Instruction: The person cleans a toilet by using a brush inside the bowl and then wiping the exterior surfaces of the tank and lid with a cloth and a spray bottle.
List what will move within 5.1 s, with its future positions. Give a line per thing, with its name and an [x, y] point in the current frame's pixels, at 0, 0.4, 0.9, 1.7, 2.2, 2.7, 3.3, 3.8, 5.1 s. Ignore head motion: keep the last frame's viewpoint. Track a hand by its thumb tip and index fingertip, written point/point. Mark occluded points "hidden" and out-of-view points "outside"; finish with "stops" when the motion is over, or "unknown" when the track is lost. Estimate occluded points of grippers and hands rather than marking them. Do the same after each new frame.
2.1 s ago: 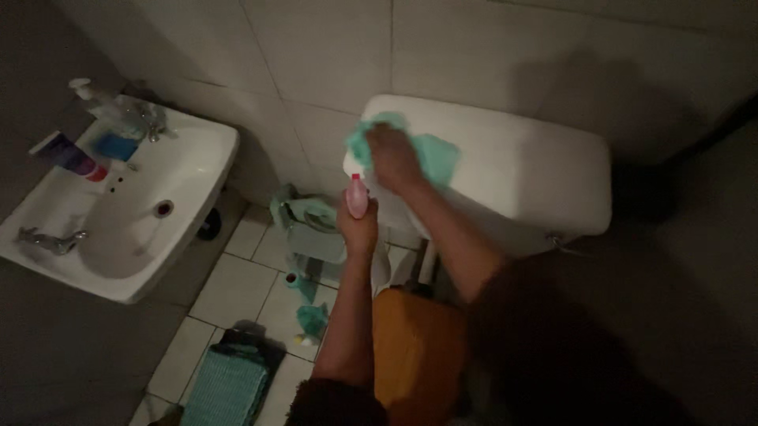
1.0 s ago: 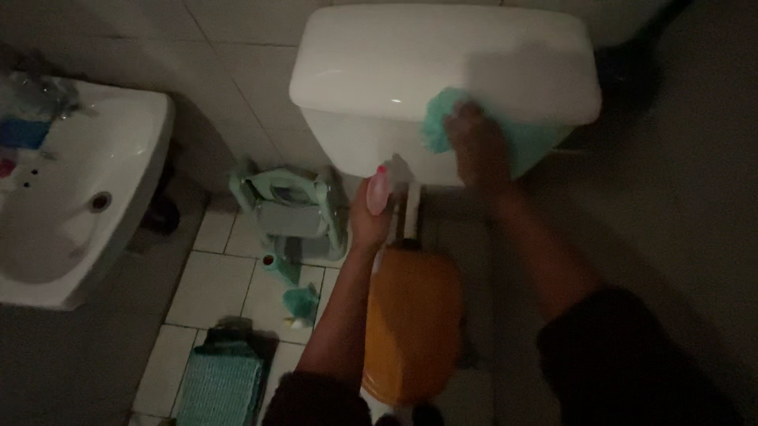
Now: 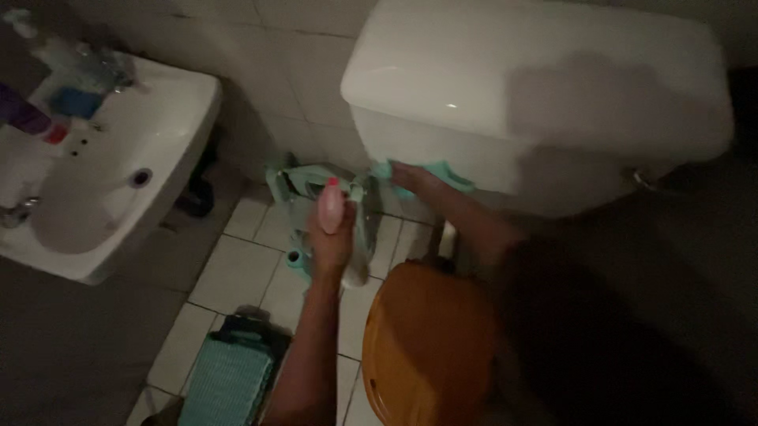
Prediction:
spray bottle with pink head: [332, 211] [329, 214] [315, 159] [300, 117] [331, 146] [448, 245] [492, 238] [494, 244] [492, 196]
mint green cleaning cloth: [420, 175] [456, 173] [375, 122] [402, 153] [448, 197] [543, 268] [546, 231] [568, 254] [582, 222]
left hand: [352, 207]/[343, 196] [345, 211]/[331, 193] [329, 163]/[329, 145] [309, 122]/[318, 103] [341, 153]/[349, 133] [446, 268]/[480, 234] [487, 258]/[511, 234] [493, 262]/[511, 241] [501, 201]/[512, 191]
right hand: [418, 191]/[410, 175] [463, 176]/[442, 165] [375, 138]/[350, 115] [357, 147]/[365, 109] [390, 188]/[395, 170] [598, 273]/[599, 251] [548, 262]/[545, 240] [574, 279]/[574, 253] [654, 185]/[644, 185]

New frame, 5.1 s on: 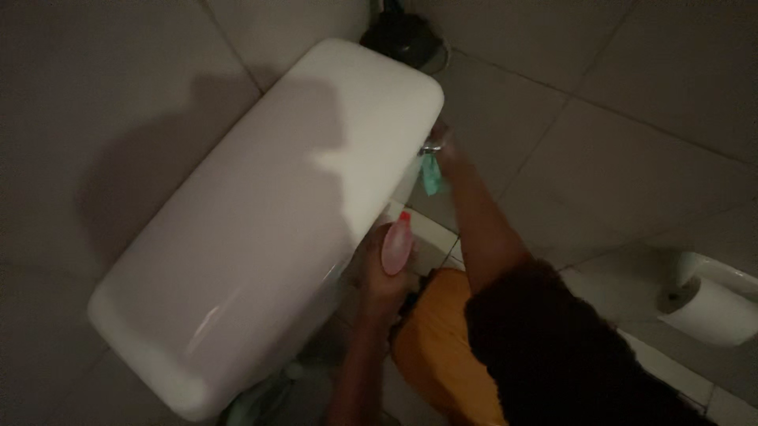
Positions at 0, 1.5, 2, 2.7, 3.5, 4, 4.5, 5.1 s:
spray bottle with pink head: [397, 248] [308, 324] [218, 371] [295, 375] [373, 348] [347, 329] [354, 343] [359, 345]
mint green cleaning cloth: [431, 173] [431, 93] [333, 138] [353, 278] [397, 284] [339, 280] [343, 284] [350, 285]
left hand: [409, 244]/[400, 227] [341, 313]/[309, 287] [250, 351]/[217, 329] [322, 369]/[292, 345] [385, 346]/[376, 326] [357, 329]/[348, 313] [362, 341]/[354, 326] [368, 344]/[363, 331]
right hand: [434, 111]/[424, 114] [382, 135]/[390, 106] [304, 170]/[297, 144] [349, 285]/[340, 274] [399, 279]/[390, 270] [339, 254]/[337, 242] [342, 261]/[338, 251] [351, 265]/[346, 258]

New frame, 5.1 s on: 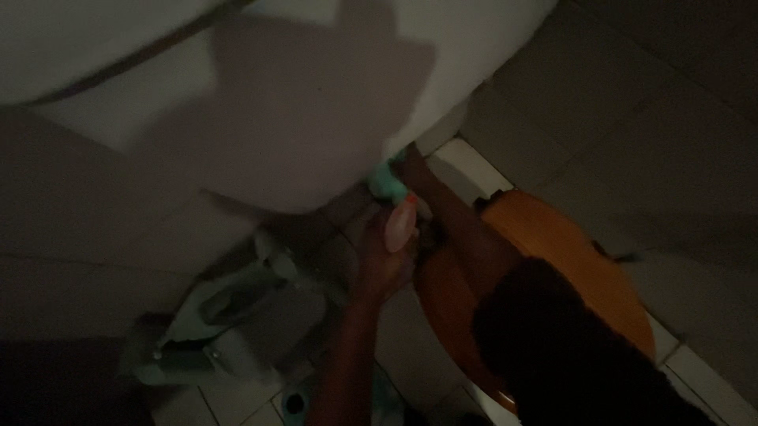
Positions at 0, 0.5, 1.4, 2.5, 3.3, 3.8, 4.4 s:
spray bottle with pink head: [400, 226] [397, 231] [410, 308] [469, 312] [496, 307] [508, 313] [484, 323]
mint green cleaning cloth: [387, 180] [457, 128] [526, 227] [509, 283] [510, 304] [602, 328] [500, 307]
left hand: [414, 227]/[411, 210] [415, 228]/[402, 200] [429, 312]/[416, 279] [483, 313]/[478, 294] [506, 308]/[505, 290] [520, 315]/[515, 297] [497, 329]/[491, 304]
right hand: [396, 153]/[391, 145] [444, 133]/[460, 104] [502, 241]/[505, 217] [487, 314]/[491, 287] [492, 318]/[502, 290] [557, 320]/[594, 314] [496, 330]/[490, 308]

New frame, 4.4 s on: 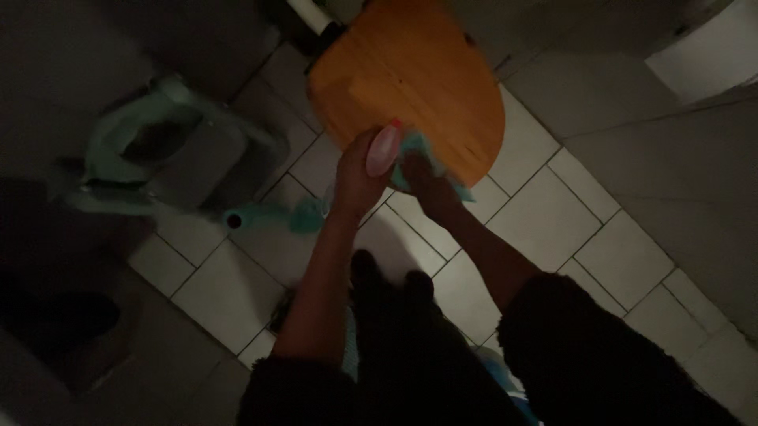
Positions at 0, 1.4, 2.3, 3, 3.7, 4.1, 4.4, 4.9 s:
spray bottle with pink head: [383, 153] hidden hidden outside [463, 46] [452, 61] [438, 67] [397, 17]
mint green cleaning cloth: [418, 157] hidden hidden outside [564, 142] [479, 200] [508, 183] outside
wooden toilet lid: [407, 92] [407, 92] [407, 92] [407, 92] [407, 92] [407, 92] [456, 70] outside

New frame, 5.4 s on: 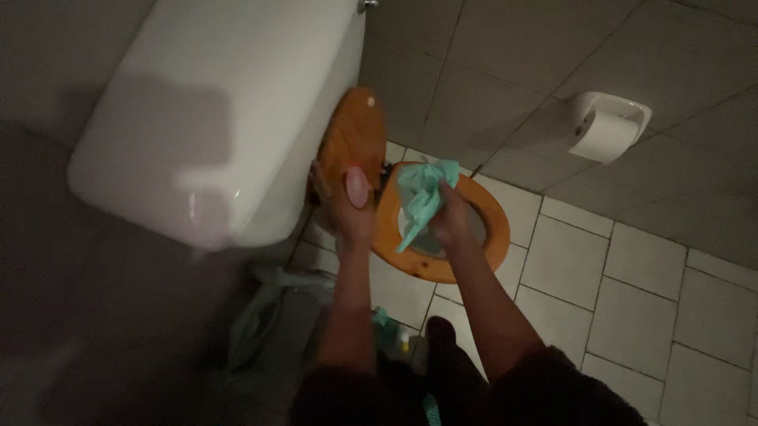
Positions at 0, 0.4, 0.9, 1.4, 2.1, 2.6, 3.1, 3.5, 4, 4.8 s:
spray bottle with pink head: [356, 188] [361, 216] [366, 214] [340, 194] [346, 170] [339, 177] [334, 198] [337, 208] [332, 202] [335, 215]
mint green cleaning cloth: [423, 193] [412, 191] [391, 172] [352, 167] [367, 125] [368, 100] [367, 160] [367, 185] [379, 161] [352, 158]
wooden toilet lid: [353, 151] [336, 163] [336, 163] [327, 154] [324, 137] [327, 133] [343, 148] [346, 159] [339, 146] [348, 161]
left hand: [369, 187]/[346, 167] [370, 205]/[365, 203] [377, 213]/[363, 197] [356, 194]/[345, 172] [361, 173]/[349, 146] [358, 186]/[350, 148] [350, 198]/[348, 161] [352, 213]/[355, 179] [343, 220]/[348, 188] [345, 222]/[352, 188]
right hand: [443, 180]/[432, 175] [432, 182]/[418, 175] [401, 168]/[390, 163] [328, 185]/[323, 173] [338, 146]/[332, 137] [354, 124]/[348, 113] [360, 183]/[359, 177] [361, 200]/[362, 198] [376, 156]/[379, 155] [347, 178]/[341, 164]

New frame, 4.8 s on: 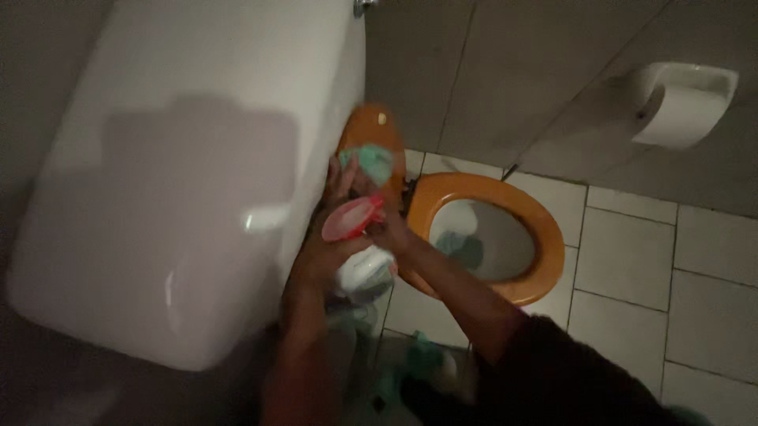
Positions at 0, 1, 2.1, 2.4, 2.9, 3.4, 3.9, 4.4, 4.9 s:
spray bottle with pink head: [356, 239] [352, 242] [398, 288] [390, 289] [412, 282] [423, 285] [411, 293] [432, 282] [408, 307]
mint green cleaning cloth: [368, 162] [408, 234] [409, 212] [414, 249] [532, 255] [435, 183] [485, 164] [522, 279] [415, 263]
wooden toilet lid: [371, 166] [365, 178] [345, 199] stops
left hand: [370, 248]/[376, 201] [371, 244]/[359, 211] [415, 284]/[402, 265] [405, 284]/[388, 266] [427, 281]/[416, 263] [435, 282]/[425, 262] [422, 285]/[413, 269] [444, 280]/[437, 264] [424, 307]/[410, 287]
right hand: [365, 188]/[355, 171] [418, 211]/[409, 207] [419, 199]/[419, 179] [402, 274]/[401, 252] [522, 254]/[531, 242] [417, 205]/[423, 184] [471, 190]/[475, 167] [500, 302]/[512, 273] [395, 308]/[391, 282]

